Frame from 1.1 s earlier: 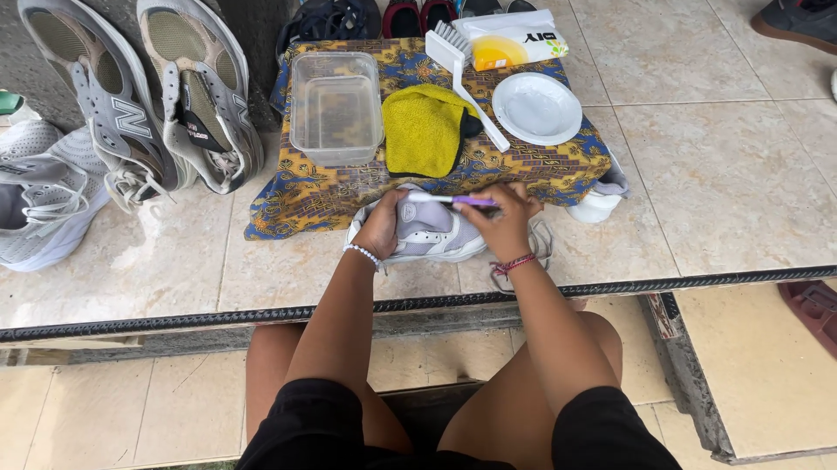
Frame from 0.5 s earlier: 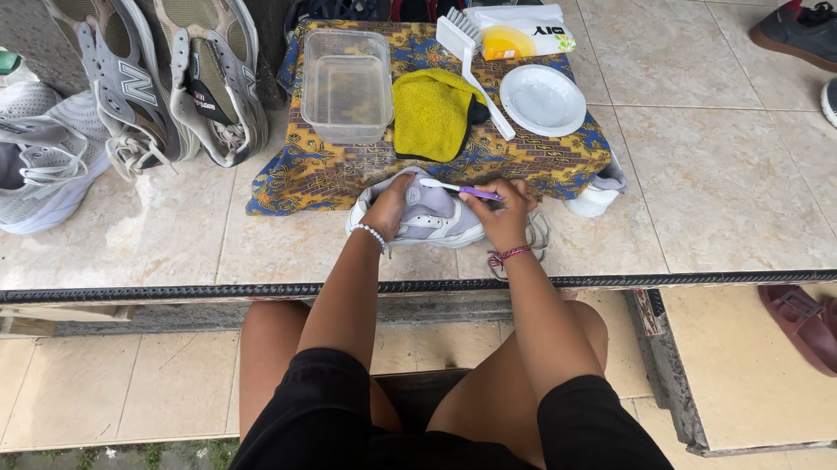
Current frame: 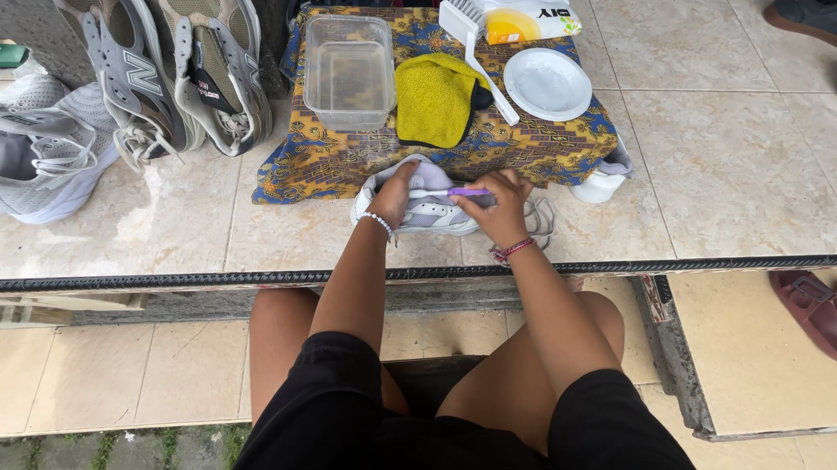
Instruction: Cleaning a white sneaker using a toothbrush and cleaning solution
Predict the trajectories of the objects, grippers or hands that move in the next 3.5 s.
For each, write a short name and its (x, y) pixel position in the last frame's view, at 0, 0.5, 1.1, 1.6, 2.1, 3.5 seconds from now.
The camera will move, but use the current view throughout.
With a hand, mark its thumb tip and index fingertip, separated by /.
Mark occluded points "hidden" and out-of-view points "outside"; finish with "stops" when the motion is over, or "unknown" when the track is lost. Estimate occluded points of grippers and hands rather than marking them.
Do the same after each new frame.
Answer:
purple and white toothbrush: (449, 192) (446, 173) (447, 172) (458, 160) (456, 169) (442, 181)
left hand: (432, 159)/(429, 170) (424, 159)/(432, 168) (416, 152)/(427, 159) (416, 153)/(428, 160) stops
right hand: (455, 197)/(467, 192) (454, 177)/(467, 170) (457, 173)/(471, 169) (464, 168)/(479, 164) (464, 174)/(477, 170) (450, 184)/(464, 177)

